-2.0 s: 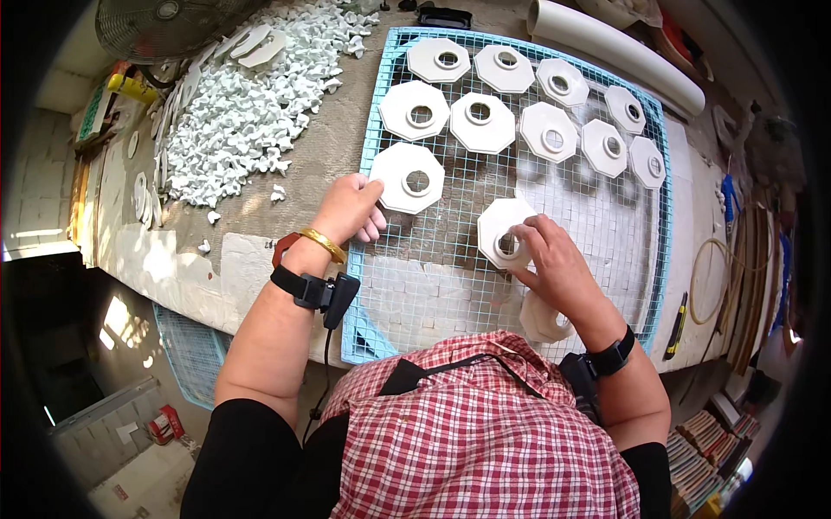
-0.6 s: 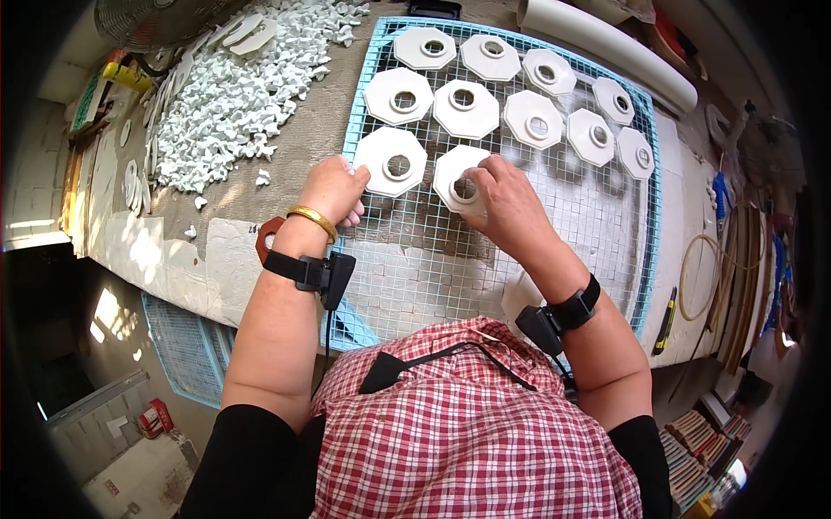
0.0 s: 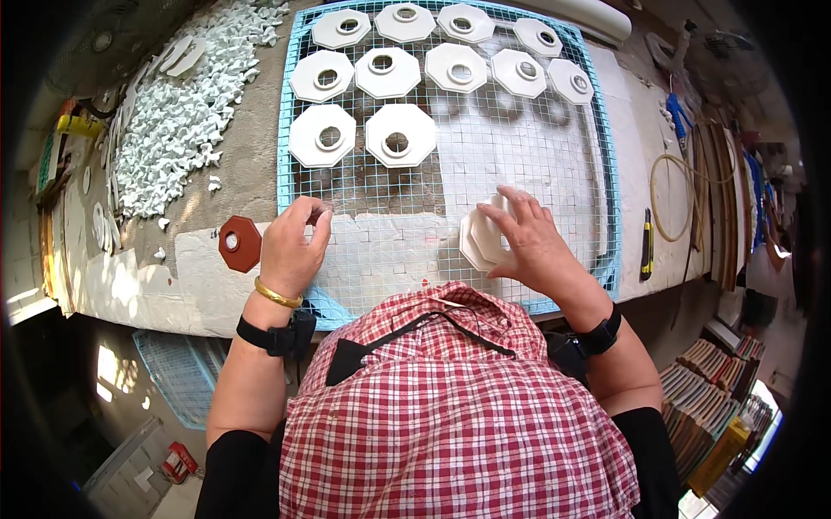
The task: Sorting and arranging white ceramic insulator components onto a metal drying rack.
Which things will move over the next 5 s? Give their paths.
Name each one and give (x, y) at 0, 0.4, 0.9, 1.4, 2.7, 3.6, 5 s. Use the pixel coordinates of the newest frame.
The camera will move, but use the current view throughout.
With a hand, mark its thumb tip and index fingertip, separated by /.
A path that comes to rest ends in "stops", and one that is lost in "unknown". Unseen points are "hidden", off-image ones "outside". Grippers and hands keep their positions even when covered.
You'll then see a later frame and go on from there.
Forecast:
white octagonal ceramic plate: (487, 236) (529, 193) (486, 128) (483, 135) (485, 127) (486, 136) (486, 136)
white octagonal ceramic plate: (480, 244) (480, 244) (509, 248) (507, 250) (501, 259) (475, 214) (558, 135)
left hand: (327, 214)/(321, 212) (441, 258)/(441, 239) (491, 286)/(514, 238) (491, 292)/(512, 254) (494, 292)/(507, 266) (455, 192)/(477, 188) (421, 284)/(417, 247)
right hand: (496, 271)/(485, 209) (538, 196)/(540, 181) (509, 125)/(510, 121) (510, 137)/(520, 128) (496, 165)/(488, 145) (514, 200)/(517, 175) (582, 146)/(589, 135)

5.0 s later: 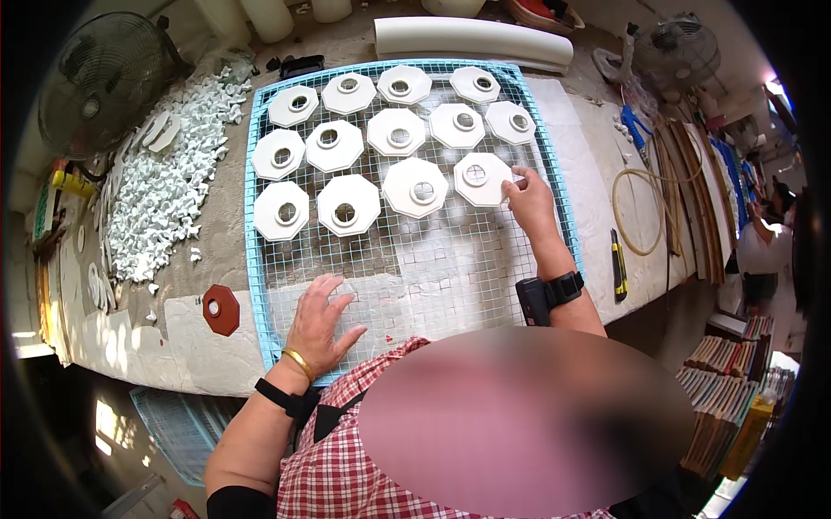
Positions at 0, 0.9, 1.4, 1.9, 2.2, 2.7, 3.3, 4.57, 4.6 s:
stack of white octagonal plates: (97, 285) (97, 285) (97, 285) (97, 285) (100, 280) (98, 270) (97, 245) (99, 281) (99, 282)
small stack of white octagonal plates: hidden (102, 253) (102, 253) (102, 253) (102, 253) (102, 253) (102, 253) (85, 264) (85, 264)
left hand: (358, 330)/(348, 298) (285, 386)/(271, 357) (125, 359)/(112, 349) (95, 335)/(75, 323) (83, 317)/(72, 298) (77, 303)/(68, 291) (66, 266)/(64, 259) (63, 285)/(65, 280) (62, 286)/(64, 281)
right hand: (503, 184)/(511, 171) (460, 296)/(466, 274) (262, 373)/(258, 358) (249, 361)/(251, 346) (248, 357)/(251, 345) (110, 323)/(110, 314) (93, 284)/(102, 280) (71, 269)/(72, 254) (72, 269)/(73, 254)

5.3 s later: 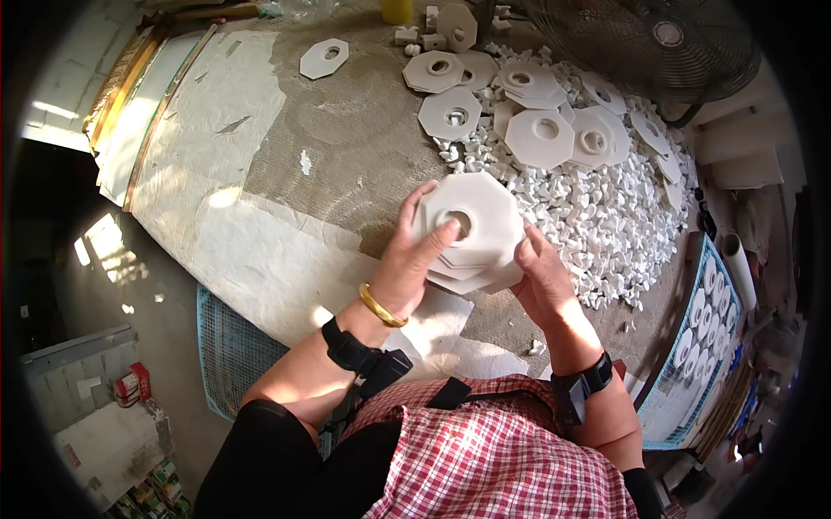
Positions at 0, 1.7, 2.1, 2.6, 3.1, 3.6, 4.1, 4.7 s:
stack of white octagonal plates: (467, 231) (529, 314) (529, 309) (525, 312) (527, 318) (528, 313) (591, 360) (620, 410)
small stack of white octagonal plates: (440, 71) (460, 64) (482, 59) (473, 73) (437, 106) (438, 104) (509, 287) (574, 377)
left hand: (459, 226)/(446, 191) (460, 46)/(453, 50) (495, 45)/(483, 48) (482, 59)/(477, 55) (453, 80)/(450, 79) (468, 102)/(470, 103) (553, 325)/(559, 310) (616, 423)/(618, 405)
right hand: (521, 240)/(501, 222) (581, 312)/(550, 282) (581, 304)/(552, 276) (582, 308)/(549, 281) (585, 320)/(554, 292) (611, 347)/(587, 315) (640, 405)/(633, 382) (654, 458)/(651, 434)

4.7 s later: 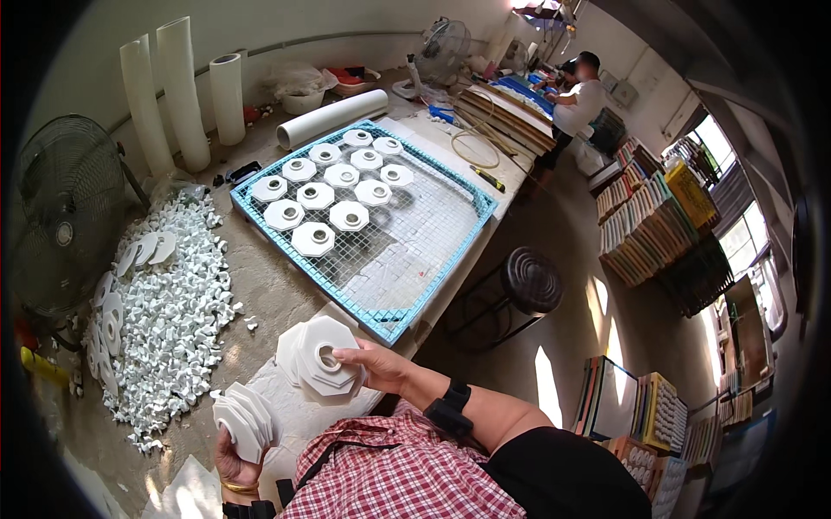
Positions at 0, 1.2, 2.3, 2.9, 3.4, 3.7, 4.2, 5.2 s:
stack of white octagonal plates: (322, 358) (358, 281) (362, 305) (406, 274) (454, 231) (450, 216) (435, 218) (433, 216)
small stack of white octagonal plates: (244, 419) (271, 369) (251, 375) stops
white octagonal ceramic plate: hidden hidden hidden hidden (464, 214) (467, 204) (442, 147) (427, 141)
left hand: (222, 429)/(234, 406) (269, 358)/(266, 349) (332, 311)/(348, 288) (387, 278)/(390, 269) (446, 224)/(438, 225) (445, 211)/(437, 212) (426, 214)/(418, 219) (422, 214)/(417, 219)
right hand: (334, 354)/(321, 343) (364, 263)/(352, 268) (372, 283)/(361, 258) (411, 255)/(403, 236) (470, 187)/(470, 192) (470, 176)/(468, 182) (457, 145)/(443, 140) (432, 142)/(426, 133)

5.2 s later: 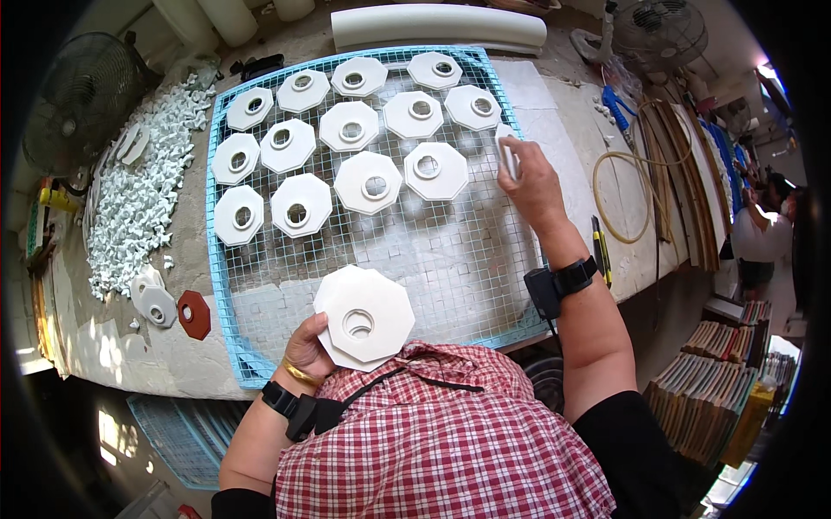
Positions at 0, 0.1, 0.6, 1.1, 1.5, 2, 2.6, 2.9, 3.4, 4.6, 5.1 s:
stack of white octagonal plates: (365, 317) (365, 317) (365, 317) (365, 316) (365, 318) (361, 321) (341, 334) (294, 377) (224, 407) (194, 388) (208, 379)
white octagonal ceramic plate: (508, 153) (530, 142) (504, 155) (491, 156) (491, 156) (489, 164) stops
white octagonal ceramic plate: hidden hidden hidden hidden hidden hidden (380, 310) (343, 273) (257, 284) (264, 273) (264, 273)
right hand: (505, 165)/(506, 142) (528, 150)/(533, 132) (530, 156)/(531, 144) (496, 178)/(504, 149) (485, 182)/(493, 155) (425, 257)/(427, 223) (384, 348)/(369, 324) (337, 285)/(341, 278) (239, 299)/(245, 291) (207, 396)/(201, 370) (231, 384)/(223, 375)

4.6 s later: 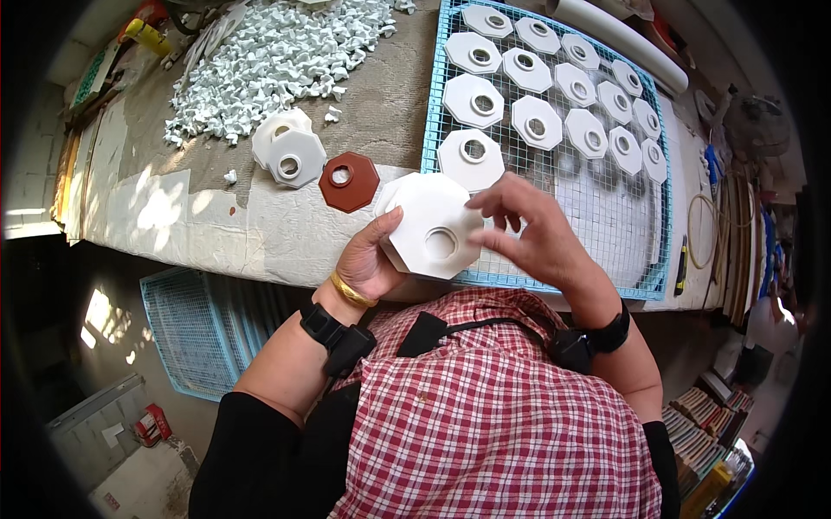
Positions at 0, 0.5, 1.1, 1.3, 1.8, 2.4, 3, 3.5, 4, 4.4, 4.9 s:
stack of white octagonal plates: (427, 226) (462, 219) (466, 227) (462, 227) (463, 227) (462, 227) (454, 220) (477, 228) (513, 232) stops
white octagonal ceramic plate: hidden (494, 207) (539, 180) stops
white octagonal ceramic plate: hidden hidden hidden hidden hidden (558, 216) (515, 241) stops
white octagonal ceramic plate: hidden hidden hidden hidden hidden hidden hidden hidden (591, 196) (605, 183) (597, 186)
left hand: (399, 206)/(429, 191) (433, 191)/(463, 188) (434, 205)/(462, 200) (426, 203)/(458, 197) (426, 192)/(466, 192) (436, 205)/(464, 201) (426, 199)/(455, 195) (454, 196)/(484, 197) (499, 202)/(520, 206) (502, 204)/(520, 209) (496, 206)/(513, 206)
right hand: (475, 233)/(482, 201) (536, 223)/(538, 209) (567, 181)/(567, 180) (564, 184)/(567, 182) (493, 269)/(498, 220) (579, 217)/(576, 207) (542, 241)/(552, 227) (518, 262)/(530, 222) (608, 215)/(607, 207) (616, 199)/(615, 197) (610, 206)/(618, 201)

